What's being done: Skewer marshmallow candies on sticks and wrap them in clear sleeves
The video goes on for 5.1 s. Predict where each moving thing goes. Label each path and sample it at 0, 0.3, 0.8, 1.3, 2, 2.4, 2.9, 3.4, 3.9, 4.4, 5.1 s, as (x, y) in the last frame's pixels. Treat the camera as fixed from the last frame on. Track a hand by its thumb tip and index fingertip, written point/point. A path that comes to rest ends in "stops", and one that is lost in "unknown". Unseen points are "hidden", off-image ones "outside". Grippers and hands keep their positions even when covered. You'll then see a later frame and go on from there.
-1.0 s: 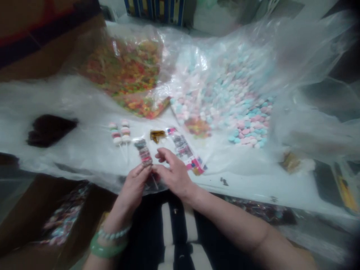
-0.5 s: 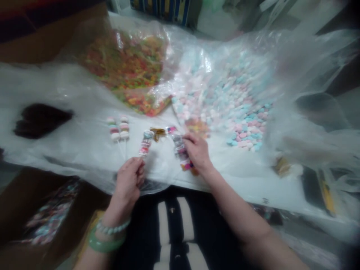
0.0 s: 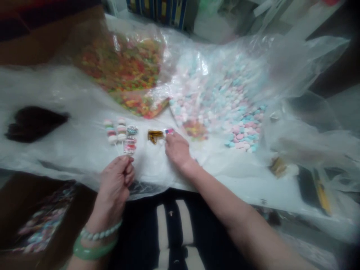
marshmallow skewer in clear sleeve: (130, 144) (121, 146) (129, 147) (126, 148) (163, 147) (162, 148) (158, 147) (154, 148) (164, 151) (162, 148) (172, 181)
gold twist tie: hidden hidden hidden hidden hidden (165, 160) (163, 165) (156, 165) (158, 162) (156, 161) hidden
left hand: (131, 157)/(130, 161) (126, 158)/(125, 162) (133, 158)/(132, 163) (128, 159)/(128, 163) (162, 160)/(159, 166) (161, 160)/(159, 162) (154, 160)/(151, 166) (155, 160)/(151, 166) (163, 163)/(159, 168) (162, 160)/(159, 170) (160, 182)/(156, 190)
right hand: (170, 142)/(167, 141) (175, 142)/(171, 144) (171, 138)/(164, 139) (169, 141)/(166, 143) (166, 153)/(169, 150) (166, 156)/(168, 151) (168, 160)/(166, 154) (161, 170)/(163, 170) (162, 164)/(153, 162) (163, 164)/(153, 160) (160, 189)/(160, 189)

